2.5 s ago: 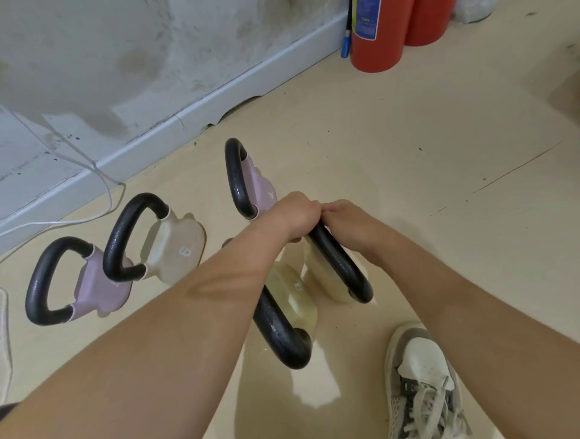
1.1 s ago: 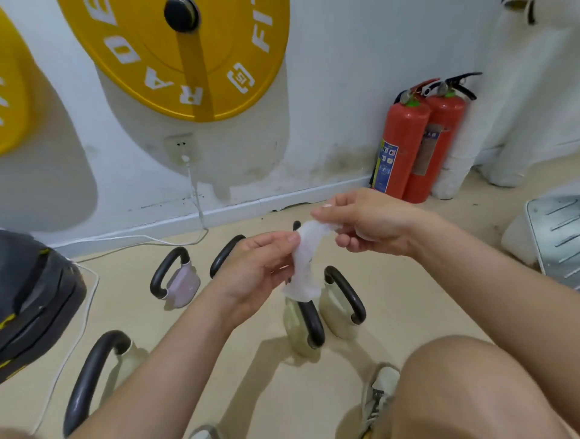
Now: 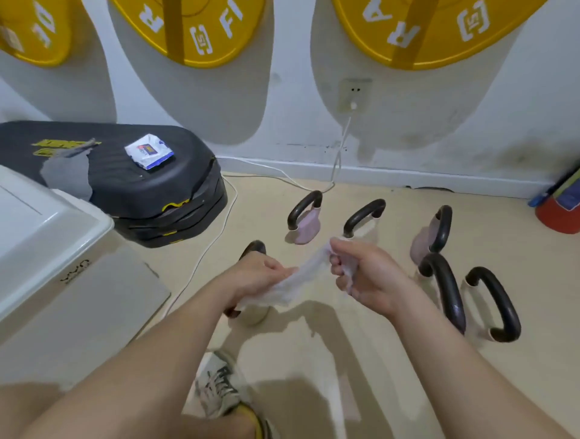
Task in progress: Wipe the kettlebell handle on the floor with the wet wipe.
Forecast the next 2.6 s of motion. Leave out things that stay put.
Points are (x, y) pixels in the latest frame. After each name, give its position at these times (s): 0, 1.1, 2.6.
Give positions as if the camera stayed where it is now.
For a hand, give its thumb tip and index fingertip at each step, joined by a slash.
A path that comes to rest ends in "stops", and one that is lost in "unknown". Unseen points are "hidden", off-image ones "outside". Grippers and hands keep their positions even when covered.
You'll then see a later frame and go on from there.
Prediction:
white wet wipe: (297, 279) (232, 301) (218, 297)
left hand: (296, 274)/(283, 284) (217, 283)/(213, 278) (219, 313)/(225, 297)
right hand: (330, 244)/(333, 250) (259, 287)/(260, 286) (228, 282)/(234, 297)

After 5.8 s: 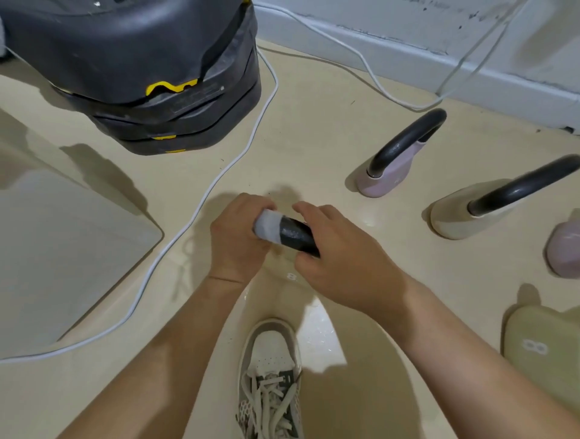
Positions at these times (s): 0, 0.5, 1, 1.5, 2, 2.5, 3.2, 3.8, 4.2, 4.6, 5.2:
white wet wipe: (268, 226) (240, 219) (268, 226) (237, 230) (331, 265) (284, 278) (328, 284) (374, 255) (377, 253) (355, 266) (318, 230)
olive green 8 kettlebell with black handle: (297, 249) (286, 257) (301, 251) (306, 248) (305, 246) (282, 242) (301, 247) (301, 247) (301, 246) (300, 249) (319, 249)
left hand: (269, 221)/(274, 213) (263, 242)/(252, 198) (281, 232)/(288, 168) (231, 242)/(245, 204) (258, 245)/(274, 207) (280, 279)/(274, 262) (311, 270)/(319, 279) (362, 226)/(391, 170) (371, 231)/(387, 198) (347, 265)/(347, 254) (240, 213)/(259, 206)
right hand: (298, 245)/(288, 198) (234, 217)/(243, 219) (283, 188)/(284, 203) (248, 219)/(241, 225) (336, 266)/(338, 254) (273, 235)/(274, 220) (368, 275)/(370, 212) (381, 236)/(378, 226) (397, 212)/(392, 234) (335, 268)/(336, 255) (262, 218)/(254, 227)

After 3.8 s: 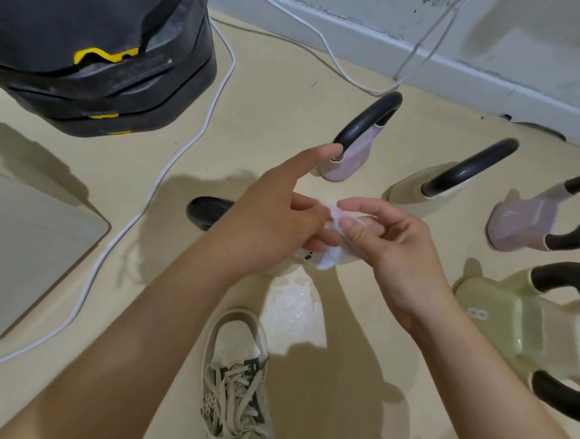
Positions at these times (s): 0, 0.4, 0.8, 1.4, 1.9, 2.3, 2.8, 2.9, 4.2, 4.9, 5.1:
white wet wipe: (333, 237) (338, 235) (316, 250) (279, 214) (266, 252) (321, 249) (455, 313) (477, 322) (468, 268) (494, 330) (493, 328)
olive green 8 kettlebell with black handle: (263, 234) (260, 232) (260, 235) (281, 234) (262, 237) (316, 222) (446, 293) (466, 302) (460, 316) (462, 292) (465, 299)
left hand: (321, 209)/(348, 149) (330, 213)/(345, 179) (307, 249)/(307, 238) (194, 199)/(215, 191) (213, 235)/(214, 232) (328, 202)/(337, 205) (496, 296)/(480, 292) (516, 310)/(505, 299) (480, 254)/(478, 250) (456, 352)/(467, 326) (468, 343)/(484, 329)
right hand: (340, 218)/(337, 208) (356, 194)/(353, 216) (295, 253)/(298, 239) (219, 204)/(210, 213) (241, 250)/(260, 246) (309, 217)/(297, 231) (462, 287)/(443, 299) (483, 300)/(472, 312) (463, 247)/(476, 257) (450, 316)/(469, 311) (467, 287)/(475, 310)

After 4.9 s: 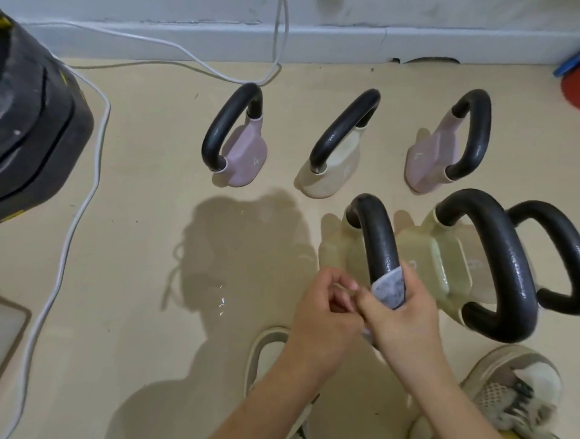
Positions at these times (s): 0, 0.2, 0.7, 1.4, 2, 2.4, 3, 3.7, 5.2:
white wet wipe: (387, 290) (377, 291) (379, 274) (381, 252) (380, 254) (352, 254) (404, 243) (379, 229) (376, 332)
olive green 8 kettlebell with black handle: (365, 258) (362, 265) (376, 281) (372, 276) stops
left hand: (354, 325)/(361, 296) (360, 313)/(368, 295) (365, 242)/(370, 229) (386, 258)/(379, 252) (360, 270)/(369, 269) (321, 231)/(326, 233) (423, 255)/(442, 191) (385, 222)/(389, 218) (408, 336)/(378, 309)
right hand: (350, 289)/(367, 277) (344, 259)/(363, 276) (342, 192)/(338, 179) (389, 255)/(381, 247) (370, 274)/(389, 228) (375, 250)/(379, 237) (403, 238)/(386, 242) (397, 232)/(393, 226) (421, 284)/(404, 279)

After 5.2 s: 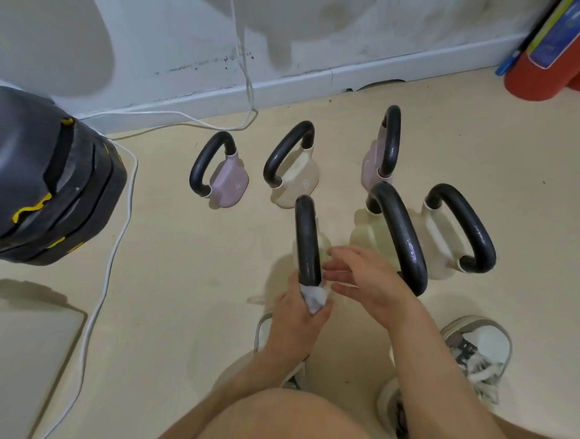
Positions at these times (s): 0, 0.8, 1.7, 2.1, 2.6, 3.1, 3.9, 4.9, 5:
white wet wipe: (313, 297) (299, 303) (306, 299) (301, 285) (310, 291) (273, 269) (251, 230) (268, 152) (271, 152)
left hand: (334, 297)/(317, 280) (289, 299)/(296, 281) (295, 280)/(310, 285) (285, 271)/(301, 267) (296, 278)/(308, 270) (258, 256)/(272, 246) (223, 195)/(240, 202) (216, 133)/(222, 108) (209, 115)/(223, 101)
right hand: (333, 253)/(323, 252) (318, 289)/(301, 294) (303, 326)/(298, 287) (299, 287)/(305, 288) (296, 295)/(297, 291) (300, 289)/(283, 243) (257, 189)/(246, 206) (285, 138)/(300, 149) (292, 138)/(306, 150)

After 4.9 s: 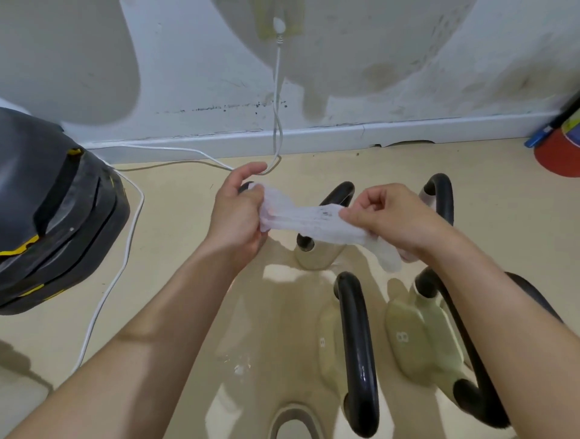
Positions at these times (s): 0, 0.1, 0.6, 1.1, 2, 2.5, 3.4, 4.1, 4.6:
white wet wipe: (317, 223) (318, 221) (318, 190) (312, 221) (306, 231) (256, 350) (252, 373) (240, 360) (225, 358)
cream 6 kettlebell with black handle: (324, 231) (324, 231) (324, 231) (324, 231) (312, 233) (264, 339) (259, 356) stops
left hand: (256, 194)/(268, 168) (249, 173)/(268, 159) (321, 165)/(330, 159) (268, 169)/(276, 161) (311, 239)/(306, 228) (270, 354)/(259, 321) (248, 380)/(248, 342) (235, 380)/(250, 347) (208, 339)/(202, 343)
right hand: (340, 210)/(354, 222) (344, 208)/(358, 221) (315, 208)/(318, 186) (337, 233)/(346, 241) (306, 232)/(310, 235) (263, 354)/(261, 354) (233, 365)/(233, 364) (231, 377)/(228, 347) (221, 377)/(251, 329)

